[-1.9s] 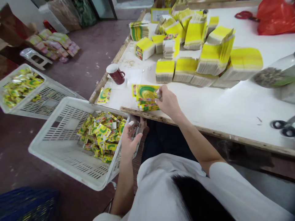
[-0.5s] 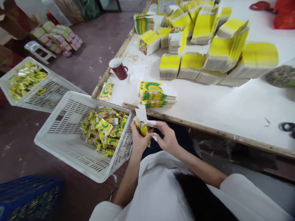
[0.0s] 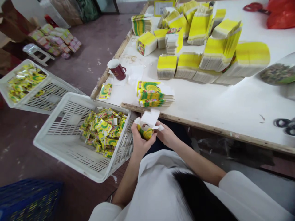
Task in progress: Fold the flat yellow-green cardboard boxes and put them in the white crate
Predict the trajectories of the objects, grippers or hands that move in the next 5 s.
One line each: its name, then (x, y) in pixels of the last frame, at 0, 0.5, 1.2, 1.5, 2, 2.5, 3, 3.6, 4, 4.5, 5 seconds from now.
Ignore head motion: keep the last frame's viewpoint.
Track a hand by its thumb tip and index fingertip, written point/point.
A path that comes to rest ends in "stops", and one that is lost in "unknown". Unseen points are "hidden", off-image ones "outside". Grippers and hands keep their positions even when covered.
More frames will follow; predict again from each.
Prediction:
yellow-green cardboard box: (147, 126) (151, 131) (150, 128) (151, 130) (150, 128) (136, 122) hidden hidden hidden hidden hidden
yellow-green cardboard box: hidden hidden hidden hidden hidden hidden (150, 87) (130, 130) (144, 126) (149, 126) (152, 130)
left hand: (155, 134)/(140, 121) (157, 137)/(149, 122) (152, 136)/(148, 122) (152, 138)/(149, 123) (151, 135)/(148, 122) (141, 128)/(130, 120) (133, 124)/(133, 122) (124, 129)/(135, 127) (138, 126)/(139, 125) (157, 135)/(149, 121) (161, 138)/(144, 122)
right hand: (155, 123)/(147, 126) (148, 133)/(143, 119) (156, 128)/(151, 112) (155, 131)/(146, 118) (156, 132)/(151, 128) (152, 120)/(151, 108) (156, 94)/(157, 89) (142, 143)/(146, 138) (152, 128)/(152, 127) (155, 127)/(150, 130) (155, 120)/(154, 124)

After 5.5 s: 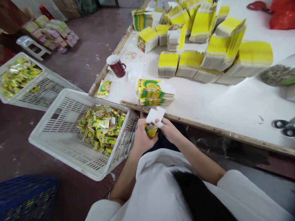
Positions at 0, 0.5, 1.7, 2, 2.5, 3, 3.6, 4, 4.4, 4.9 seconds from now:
yellow-green cardboard box: hidden hidden (150, 86) (149, 88) (133, 128) (131, 128) (143, 122) (150, 123) (152, 125) (152, 128)
left hand: (156, 134)/(149, 122) (159, 137)/(153, 123) (120, 126)/(125, 124) (136, 125)/(135, 119) (134, 125)/(141, 116) (135, 125)/(142, 123) (132, 124)/(137, 120) (158, 134)/(150, 119) (160, 134)/(146, 118) (158, 136)/(150, 121)
right hand: (155, 120)/(148, 119) (152, 132)/(145, 119) (157, 90)/(159, 87) (158, 93)/(158, 87) (145, 129)/(148, 123) (141, 144)/(144, 129) (154, 123)/(155, 125) (155, 126)/(151, 125) (154, 124)/(146, 118) (151, 133)/(148, 114)

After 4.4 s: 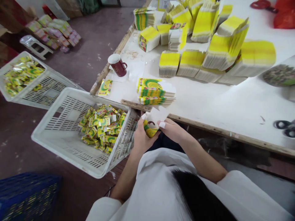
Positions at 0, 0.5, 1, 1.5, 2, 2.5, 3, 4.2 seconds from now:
left hand: (160, 133)/(146, 117) (158, 135)/(150, 120) (154, 129)/(148, 119) (153, 127)/(142, 116) (155, 131)/(148, 117) (157, 130)/(148, 117) (158, 129)/(147, 116) (152, 132)/(146, 119)
right hand: (154, 123)/(146, 117) (151, 131)/(148, 113) (152, 124)/(149, 120) (155, 127)/(155, 126) (159, 124)/(153, 117) (159, 121)/(156, 121) (162, 124)/(155, 125) (158, 125)/(150, 119)

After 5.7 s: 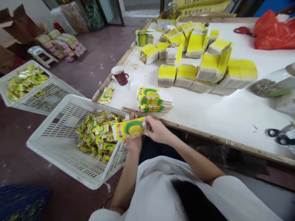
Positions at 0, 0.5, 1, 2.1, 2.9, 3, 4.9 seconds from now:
yellow-green cardboard box: (130, 129) (140, 127) (148, 132) (152, 130) (148, 130) (149, 130) hidden
left hand: (126, 133)/(133, 120) (138, 128)/(138, 126) (155, 141)/(149, 127) (157, 138)/(148, 128) (151, 137)/(145, 126) (152, 138)/(146, 126) (134, 125)/(137, 121)
right hand: (146, 130)/(147, 125) (149, 130)/(148, 128) (153, 131)/(148, 135) (154, 123)/(150, 120) (155, 131)/(148, 124) (157, 131)/(149, 129) (144, 131)/(145, 125)

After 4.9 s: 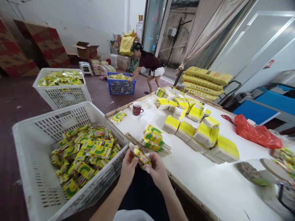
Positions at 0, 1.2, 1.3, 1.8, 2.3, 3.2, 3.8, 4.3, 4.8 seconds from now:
yellow-green cardboard box: (141, 157) (159, 170) (159, 171) (155, 168) (156, 171) (152, 170) (152, 171) (123, 148) hidden
left hand: (137, 154)/(138, 152) (160, 184)/(156, 158) (160, 184)/(156, 159) (158, 181)/(154, 161) (156, 184)/(154, 162) (152, 179)/(152, 162) (153, 181)/(153, 158) (133, 157)/(122, 143) (146, 167)/(142, 155)
right hand: (142, 165)/(145, 159) (169, 166)/(163, 165) (167, 162)/(160, 163) (168, 169)/(157, 160) unknown

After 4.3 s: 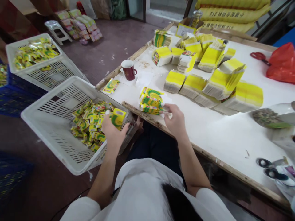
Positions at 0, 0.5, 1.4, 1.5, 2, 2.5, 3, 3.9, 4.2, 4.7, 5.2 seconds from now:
yellow-green cardboard box: hidden (153, 95) (133, 127) (138, 126) (144, 126) (152, 130) (156, 130) (156, 130) (156, 128) (155, 128) (150, 131)
left hand: (130, 124)/(115, 113) (144, 131)/(139, 121) (131, 123)/(137, 124) (138, 128)/(138, 122) (141, 124)/(144, 124) (156, 146)/(152, 125) (158, 140)/(150, 121) (156, 137)/(152, 126) (150, 133)/(153, 127) (153, 136)/(151, 126) (154, 140)/(154, 128)
right hand: (160, 112)/(160, 105) (159, 102)/(162, 99) (137, 142)/(141, 128) (142, 140)/(145, 128) (151, 131)/(150, 129) (156, 133)/(151, 135) (165, 127)/(165, 125) (159, 131)/(152, 125) (159, 131)/(162, 134) (161, 129)/(154, 126) (152, 137)/(148, 124)

